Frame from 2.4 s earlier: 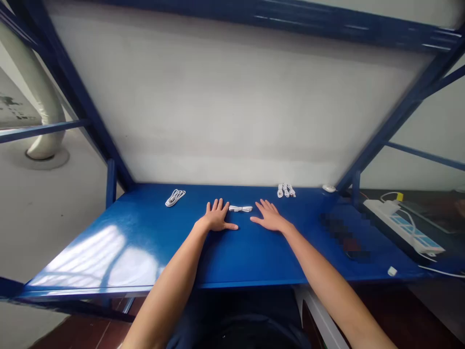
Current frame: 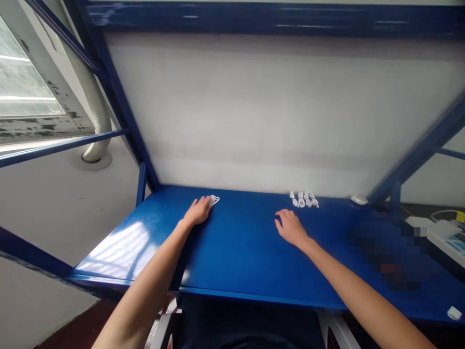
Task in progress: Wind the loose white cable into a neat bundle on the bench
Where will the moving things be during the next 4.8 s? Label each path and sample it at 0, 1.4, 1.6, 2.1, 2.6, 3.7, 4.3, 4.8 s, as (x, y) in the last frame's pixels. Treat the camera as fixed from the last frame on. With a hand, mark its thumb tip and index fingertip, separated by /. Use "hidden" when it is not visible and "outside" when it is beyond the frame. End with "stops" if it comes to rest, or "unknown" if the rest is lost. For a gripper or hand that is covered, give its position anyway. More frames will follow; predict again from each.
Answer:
looped white cable: (211, 202) (261, 222) (261, 222) (262, 222) (265, 229) (264, 219) (267, 222) (271, 226)
left hand: (212, 206)/(214, 198) (260, 225)/(260, 222) (261, 225)/(259, 224) (261, 225)/(260, 225) (271, 221)/(263, 232) (262, 209)/(258, 218) (266, 215)/(262, 226) (271, 228)/(265, 228)
right hand: (276, 219)/(274, 215) (264, 224)/(264, 225) (264, 224)/(264, 226) (265, 224)/(265, 226) (268, 220)/(266, 225) (264, 216)/(264, 220) (265, 210)/(270, 225) (266, 214)/(277, 227)

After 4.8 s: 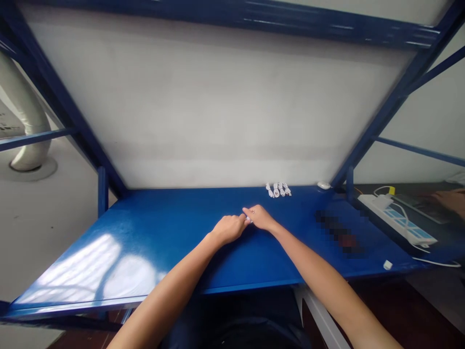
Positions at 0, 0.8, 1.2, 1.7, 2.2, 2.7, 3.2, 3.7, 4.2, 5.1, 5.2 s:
looped white cable: (247, 220) (246, 217) (241, 212) (236, 208) (238, 209) (239, 216) (244, 221) (244, 218) (238, 215) stops
left hand: (249, 222)/(243, 223) (247, 221)/(242, 222) (242, 217)/(238, 218) (236, 212)/(232, 217) (237, 213)/(233, 217) (240, 219)/(235, 219) (240, 222)/(238, 223) (237, 221)/(237, 220) (240, 216)/(237, 223) (241, 208)/(236, 220) (241, 209)/(235, 219)
right hand: (243, 209)/(254, 219) (289, 205)/(293, 201) (265, 210)/(258, 208) (260, 210)/(261, 215) (259, 211)/(262, 209) (254, 209)/(256, 213) (248, 219)/(252, 221) (246, 220)/(250, 219) (243, 216)/(244, 218) stops

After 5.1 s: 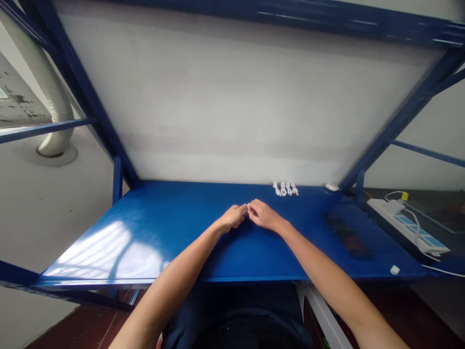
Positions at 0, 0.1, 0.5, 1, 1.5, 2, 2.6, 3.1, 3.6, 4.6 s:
right hand: (251, 212)/(250, 216) (250, 212)/(249, 216) (248, 213)/(246, 213) (246, 208)/(246, 213) (249, 206)/(249, 210) (249, 209)/(246, 211) (248, 210)/(250, 211) (248, 210)/(245, 210) (248, 209)/(245, 213) (252, 208)/(249, 204)

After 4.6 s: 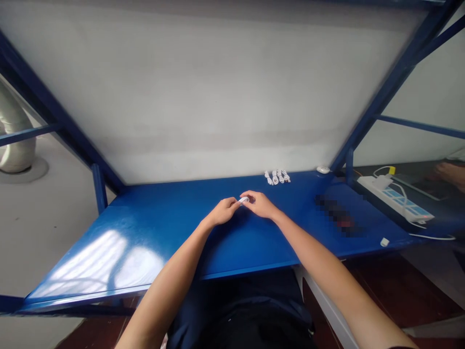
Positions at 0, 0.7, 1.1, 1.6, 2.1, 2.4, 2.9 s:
left hand: (240, 202)/(237, 209) (232, 203)/(231, 200) (236, 212)/(224, 193) unknown
right hand: (244, 201)/(241, 197) (247, 199)/(244, 196) (247, 207)/(251, 186) (245, 210)/(249, 192) unknown

